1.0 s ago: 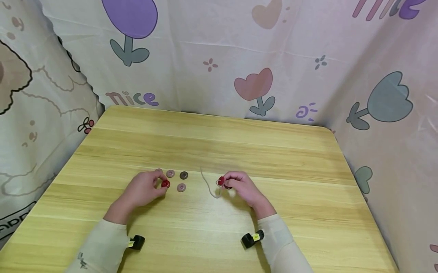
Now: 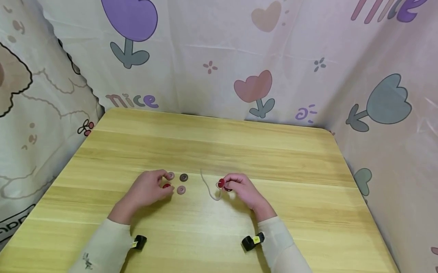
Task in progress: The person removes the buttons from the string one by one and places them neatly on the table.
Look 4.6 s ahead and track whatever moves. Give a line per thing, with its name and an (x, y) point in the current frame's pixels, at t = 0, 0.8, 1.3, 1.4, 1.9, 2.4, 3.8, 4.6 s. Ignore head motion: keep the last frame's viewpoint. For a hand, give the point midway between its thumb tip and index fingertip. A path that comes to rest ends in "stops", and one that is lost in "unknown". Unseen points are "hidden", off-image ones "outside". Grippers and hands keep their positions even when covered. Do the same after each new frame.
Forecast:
thin beige string: (210, 193) (211, 194) (211, 194) (211, 194) (215, 197) (216, 197) (216, 184) (220, 184)
left hand: (166, 186) (188, 181) (201, 183) (204, 183) (212, 187) (210, 187) (218, 186) (213, 185)

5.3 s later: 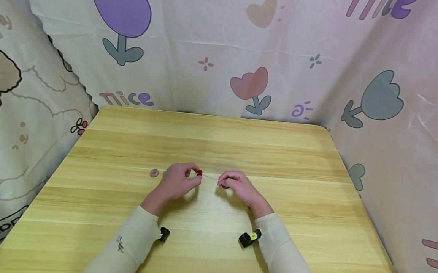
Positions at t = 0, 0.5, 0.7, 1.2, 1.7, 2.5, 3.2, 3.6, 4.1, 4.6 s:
red button: (199, 173) (190, 169) (186, 168) (177, 165) (166, 163) (152, 162) (142, 162) (139, 169) (146, 179) (148, 183)
thin beige string: (209, 177) (205, 175) (204, 175) (200, 174) (197, 173) (192, 173) (197, 181) stops
left hand: (195, 178) (185, 174) (182, 173) (173, 170) (162, 168) (148, 166) (136, 165) (134, 172) (141, 183) (143, 188)

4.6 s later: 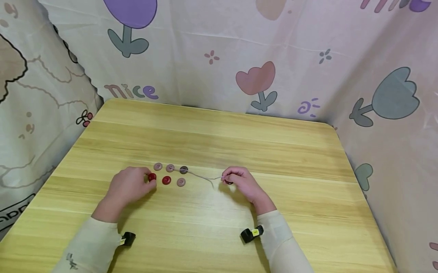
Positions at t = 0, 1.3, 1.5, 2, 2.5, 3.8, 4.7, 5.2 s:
dark maroon button: (229, 182) (228, 182) (227, 184) (226, 184) (226, 183) (220, 183) (220, 182) (218, 179)
thin beige string: (200, 176) (198, 176) (197, 178) (196, 178) (196, 178) (176, 171) stops
left hand: (146, 182) (147, 181) (146, 182) (147, 182) (147, 182) (210, 182) (211, 184) (212, 176)

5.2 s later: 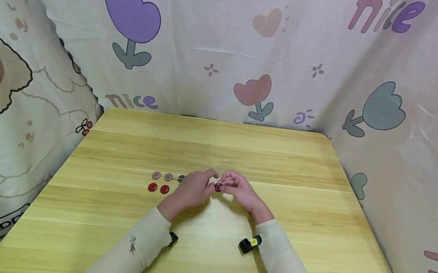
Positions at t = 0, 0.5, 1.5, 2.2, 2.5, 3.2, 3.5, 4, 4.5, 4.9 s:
dark maroon button: (218, 187) (218, 189) (219, 187) (220, 187) (218, 189) (218, 189) (219, 189) (220, 189) (217, 188) (209, 183)
thin beige string: (177, 179) (220, 183) (220, 181) (177, 178) (210, 186) (211, 187) (211, 188) (212, 188) (214, 190) (215, 185)
left hand: (213, 184) (216, 189) (212, 188) (214, 194) (212, 194) (214, 196) (214, 195) (216, 194) (213, 193) (205, 187)

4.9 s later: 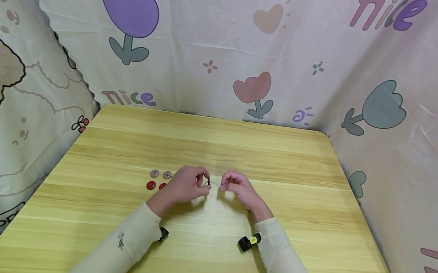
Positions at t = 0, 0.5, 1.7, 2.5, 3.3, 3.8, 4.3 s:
dark maroon button: (209, 181) (199, 176) (166, 165) (149, 158) (161, 172) (172, 197) (174, 203)
thin beige string: (214, 184) (209, 180) (196, 176) (192, 173) (205, 191) stops
left hand: (205, 186) (194, 180) (162, 169) (144, 161) (155, 176) (165, 203) (167, 208)
right hand: (218, 187) (219, 188) (221, 188) (221, 187) (227, 183) stops

